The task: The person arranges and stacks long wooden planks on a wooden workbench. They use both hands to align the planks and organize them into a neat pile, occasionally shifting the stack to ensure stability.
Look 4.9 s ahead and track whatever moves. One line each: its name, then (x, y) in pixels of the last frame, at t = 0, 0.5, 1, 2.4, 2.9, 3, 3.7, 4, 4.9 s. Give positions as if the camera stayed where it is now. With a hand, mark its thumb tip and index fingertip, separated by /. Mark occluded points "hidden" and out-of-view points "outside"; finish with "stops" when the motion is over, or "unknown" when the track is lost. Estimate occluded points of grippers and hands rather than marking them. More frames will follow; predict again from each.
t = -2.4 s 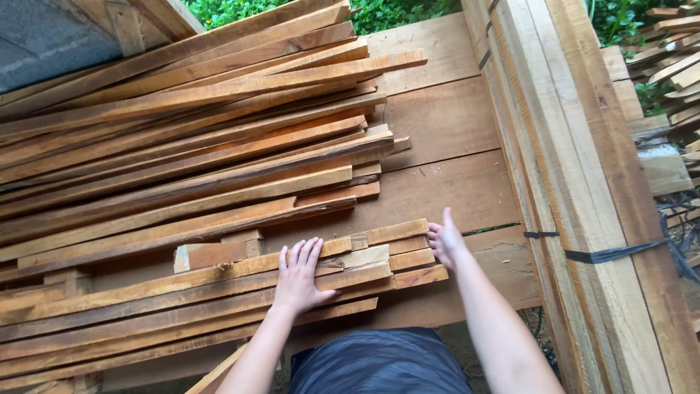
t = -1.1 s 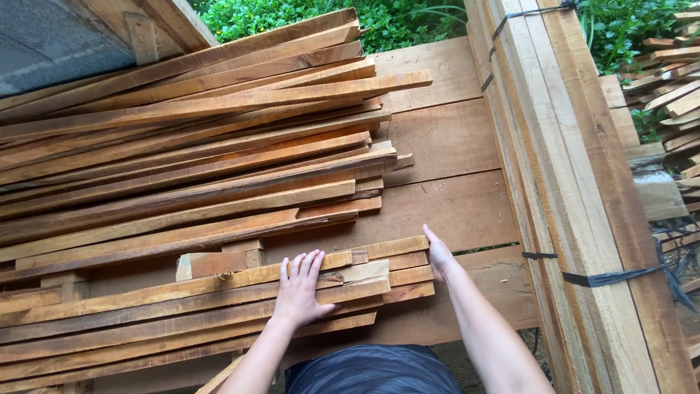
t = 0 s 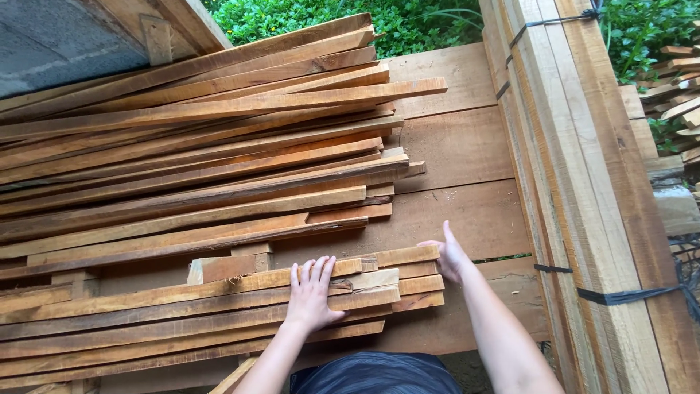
tan square-ended wooden plank: (400, 256) (399, 256) (401, 256) (403, 257) (403, 257) (403, 257) (403, 257) (403, 257) (414, 251)
right hand: (441, 221)/(412, 245) (443, 217)/(414, 237) (443, 216)/(411, 235) (374, 264)/(379, 253) (354, 307)/(363, 253) (355, 319)/(359, 252) (377, 330)/(381, 271) (369, 313)/(371, 257) (368, 261)/(375, 260)

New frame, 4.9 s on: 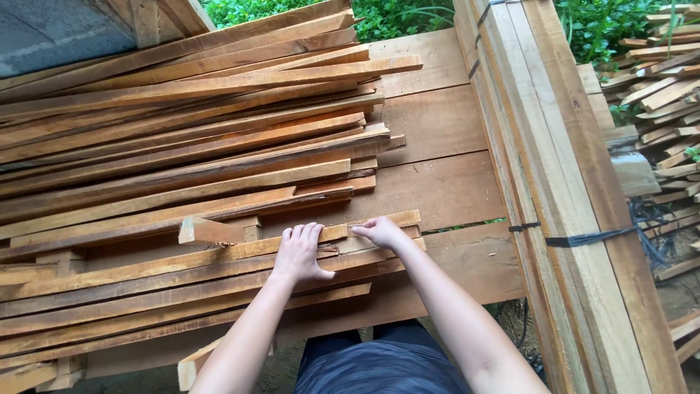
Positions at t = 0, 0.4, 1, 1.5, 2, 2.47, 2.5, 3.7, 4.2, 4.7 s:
golden yellow wooden plank: (148, 268) (148, 268) (166, 263) (198, 262) (191, 263) stops
brown plank with pointed tip: (177, 297) (177, 297) (181, 292) (216, 289) (221, 281) stops
cream flat-ended wooden plank: (357, 244) (357, 244) (386, 235) (431, 228) (433, 222) (433, 222) (433, 222) (430, 225) (415, 230) (418, 229)
left hand: (332, 279)/(317, 225) (341, 272)/(318, 221) (370, 262)/(354, 211) (419, 256)/(405, 201) (407, 256)/(392, 201) (407, 257)/(395, 200) (407, 257)/(395, 200) (415, 256)/(399, 201) stops
right hand: (353, 232)/(360, 233) (354, 236)/(359, 232) (387, 228)/(390, 225) (433, 219)/(435, 218) (412, 178)/(403, 203) (406, 180)/(396, 209) (405, 180)/(395, 209) (409, 192)/(403, 216) (407, 196)/(395, 208) (451, 194)/(438, 207)

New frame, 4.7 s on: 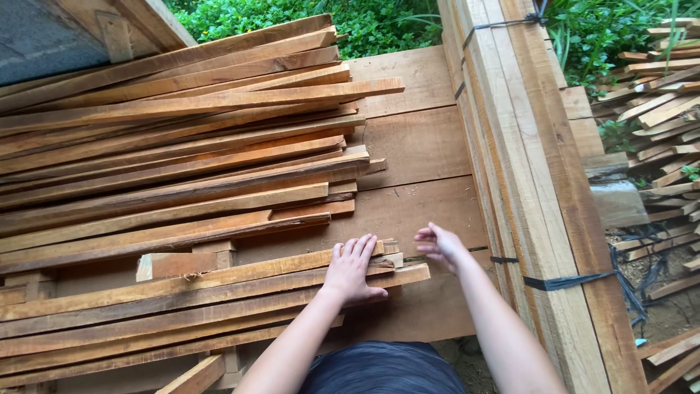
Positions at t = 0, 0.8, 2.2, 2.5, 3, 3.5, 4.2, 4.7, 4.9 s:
brown plank with pointed tip: (180, 318) (181, 319) (159, 328) (159, 328) (159, 328) (159, 328) (155, 333) (155, 322) (155, 322)
left hand: (385, 295)/(372, 234) (383, 280)/(372, 238) (347, 301)/(349, 248) (356, 301)/(348, 247) (347, 255)/(347, 245) (347, 294)/(330, 250) (325, 307)/(327, 281) (308, 311)/(302, 258) (307, 309)/(310, 266)
right hand: (432, 222)/(419, 234) (411, 244)/(412, 254) (427, 242)/(418, 247) (402, 261)/(401, 271) (372, 281)/(363, 280) (361, 284)/(353, 284) (356, 291)/(352, 292) (346, 301)/(357, 289) (344, 302)/(354, 290)

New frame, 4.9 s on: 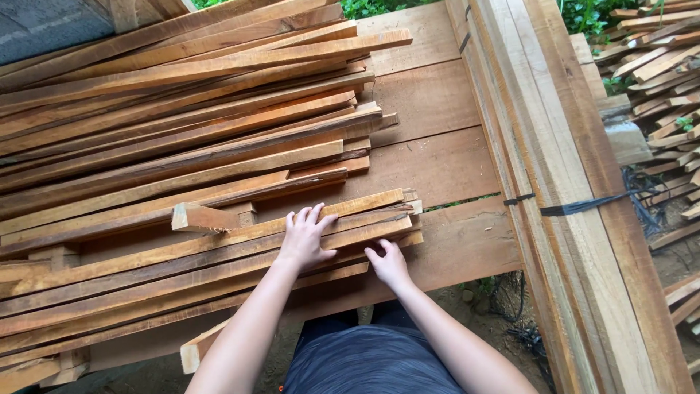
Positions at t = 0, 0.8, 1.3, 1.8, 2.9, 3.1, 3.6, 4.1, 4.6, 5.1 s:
golden yellow wooden plank: (180, 248) (180, 248) (180, 248) (180, 248) (180, 248) (180, 248) (180, 248) (189, 244) (190, 247) (199, 248)
brown plank with pointed tip: (186, 280) (186, 280) (186, 280) (186, 280) (208, 272) (214, 273) (211, 269) (191, 284) stops
left hand: (333, 256)/(333, 214) (333, 255)/(332, 224) (332, 255)/(334, 226) (329, 252)/(334, 233) (356, 245)/(331, 198) (377, 235)/(352, 192) (380, 239)/(356, 189) (382, 217)/(367, 183) (380, 214)/(370, 186) (406, 230)/(382, 183)
right hand: (366, 251)/(374, 242) (360, 249)/(364, 246) (360, 248)/(366, 243) (355, 248)/(363, 243) (438, 199)/(436, 209) (439, 176)/(426, 185) (420, 177)/(401, 192) (422, 174)/(402, 189) (423, 175)/(406, 183) (412, 176)/(395, 187)

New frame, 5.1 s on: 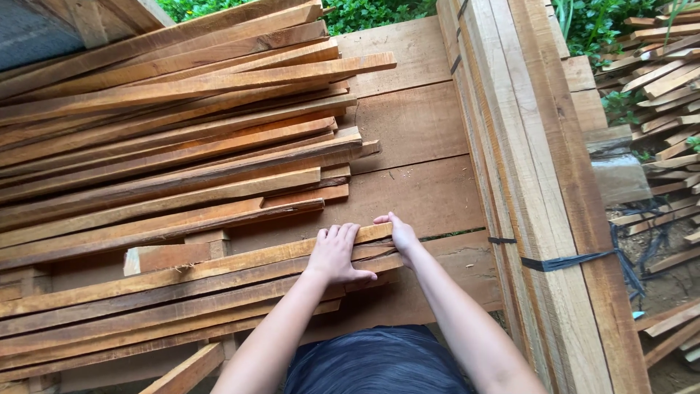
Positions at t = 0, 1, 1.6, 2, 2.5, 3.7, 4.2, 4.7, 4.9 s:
golden yellow wooden plank: (166, 277) (147, 272) stops
pale long plank with pointed tip: (120, 352) (120, 352) (120, 352) (120, 352) (120, 352) (120, 352) (120, 352) (100, 342) (100, 347)
left hand: (376, 280)/(356, 224) (375, 277)/(357, 219) (232, 301)/(227, 271) (148, 335)/(120, 298) (145, 333)/(118, 298) (75, 347)/(60, 313) (51, 363)/(28, 344) (63, 380)/(51, 371) (60, 380)/(46, 367)
right hand: (393, 213)/(374, 221) (395, 201)/(385, 220) (254, 308)/(261, 285) (217, 316)/(225, 283) (209, 319)/(217, 285) (84, 346)/(76, 313) (96, 356)/(92, 337) (103, 373)/(100, 360) (116, 375)/(106, 363)

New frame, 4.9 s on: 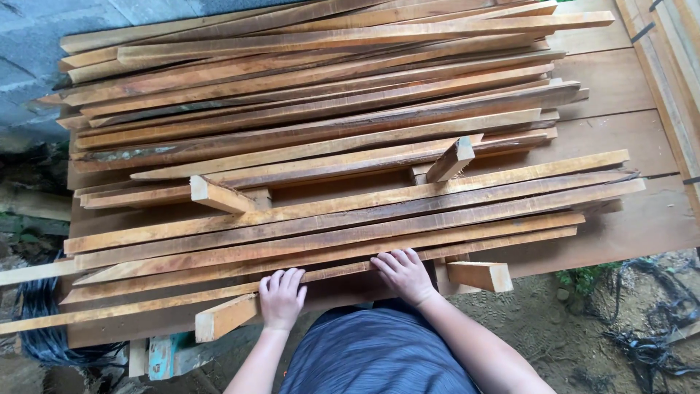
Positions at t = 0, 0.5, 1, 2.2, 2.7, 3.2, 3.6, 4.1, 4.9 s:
pale long plank with pointed tip: (279, 282) (311, 266) (326, 260) (318, 249) (345, 244) (361, 243) (354, 244) (354, 244) (380, 243)
left hand: (306, 287)/(300, 270) (320, 275)/(318, 257) (314, 275)/(312, 253) (318, 265)/(319, 231) (322, 265)/(319, 228) (321, 264)/(318, 227) (326, 264)/(327, 214) (367, 263)/(353, 215) (502, 228)/(473, 181)
right hand: (381, 275)/(375, 261) (380, 269)/(381, 247) (383, 259)/(379, 239) (403, 243)/(399, 247) (420, 233)/(416, 240) (428, 234)/(421, 238) (429, 211)/(409, 219) (429, 236)/(413, 234) (615, 199)/(605, 203)

